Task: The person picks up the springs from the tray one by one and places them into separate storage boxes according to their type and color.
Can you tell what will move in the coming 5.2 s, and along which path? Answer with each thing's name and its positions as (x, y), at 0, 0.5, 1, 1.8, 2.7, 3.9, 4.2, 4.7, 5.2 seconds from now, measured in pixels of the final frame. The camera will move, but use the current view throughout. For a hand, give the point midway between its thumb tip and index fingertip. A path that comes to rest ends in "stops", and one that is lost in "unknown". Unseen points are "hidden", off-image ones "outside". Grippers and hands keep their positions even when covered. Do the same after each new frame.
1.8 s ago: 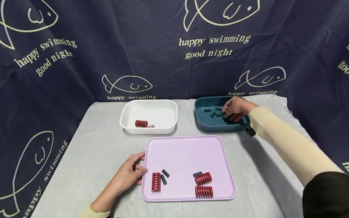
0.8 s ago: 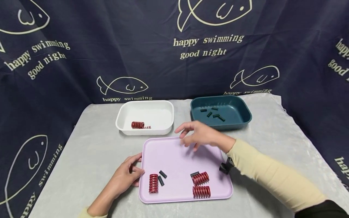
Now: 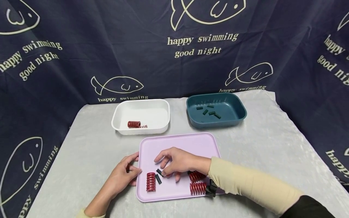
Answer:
small dark green spring: (160, 173) (159, 172) (162, 171) (168, 163) (189, 128) (206, 107) (207, 108) (205, 110) (205, 113)
right hand: (162, 171) (161, 176) (166, 175) (173, 165) (192, 130) (209, 108) (210, 107) (210, 109) (211, 111)

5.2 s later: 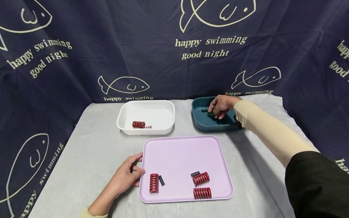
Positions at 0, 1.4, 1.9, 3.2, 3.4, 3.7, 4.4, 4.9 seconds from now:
small dark green spring: (210, 115) hidden (206, 122) stops
small dark green spring: (161, 180) (161, 180) (161, 180) (168, 173) (169, 172) (169, 170) (178, 155) (186, 146)
right hand: (216, 113) (183, 140) (172, 164) (170, 176) (173, 176) (174, 175) (184, 159) (192, 148)

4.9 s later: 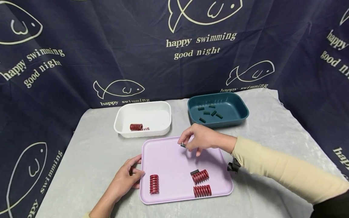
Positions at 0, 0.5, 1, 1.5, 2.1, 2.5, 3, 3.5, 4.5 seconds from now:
small dark green spring: (183, 145) (190, 130) (196, 116) (200, 108) (203, 110) hidden hidden hidden (206, 107)
right hand: (188, 147) (195, 132) (199, 116) (204, 108) (208, 109) (207, 106) (202, 104) (207, 125) (227, 148)

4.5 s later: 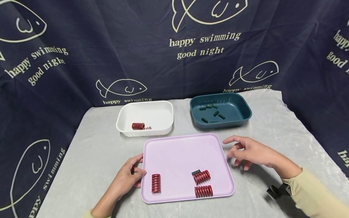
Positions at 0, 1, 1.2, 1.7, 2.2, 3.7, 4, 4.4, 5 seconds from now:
large red spring: (156, 183) (156, 183) (156, 183) (156, 183) (156, 183) (157, 182) (158, 181) (155, 176) (141, 142)
left hand: (148, 164) (148, 163) (148, 164) (148, 164) (146, 166) (163, 183) (164, 181) (159, 173) (144, 139)
right hand: (229, 149) (226, 159) stops

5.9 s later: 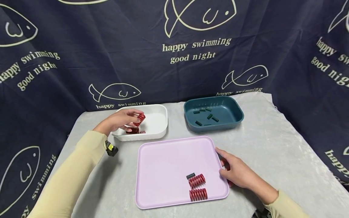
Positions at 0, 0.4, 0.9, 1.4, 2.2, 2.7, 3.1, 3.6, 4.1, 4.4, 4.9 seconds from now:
large red spring: (140, 119) (142, 121) (143, 123) (157, 129) stops
large red spring: (197, 180) (197, 180) (197, 180) (197, 180) (197, 180) (197, 180) (197, 180) (198, 179) (198, 178) (195, 175) (189, 167)
left hand: (144, 118) (146, 119) (147, 121) (146, 116) (169, 131) (191, 164) (198, 174) (205, 178) (203, 177) (201, 173) (194, 163)

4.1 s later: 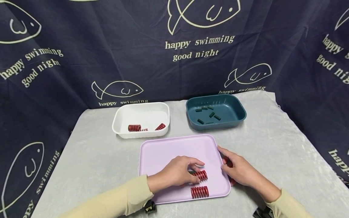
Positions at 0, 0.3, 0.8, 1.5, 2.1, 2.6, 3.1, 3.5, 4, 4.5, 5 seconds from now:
large red spring: (200, 176) (197, 173) (191, 166) (173, 142) (153, 118) (148, 115) (149, 116) (150, 119) (154, 125) stops
left hand: (205, 175) (202, 171) (196, 161) (178, 139) (157, 115) (153, 113) (153, 115) (154, 119) (151, 115) (155, 112) (167, 117)

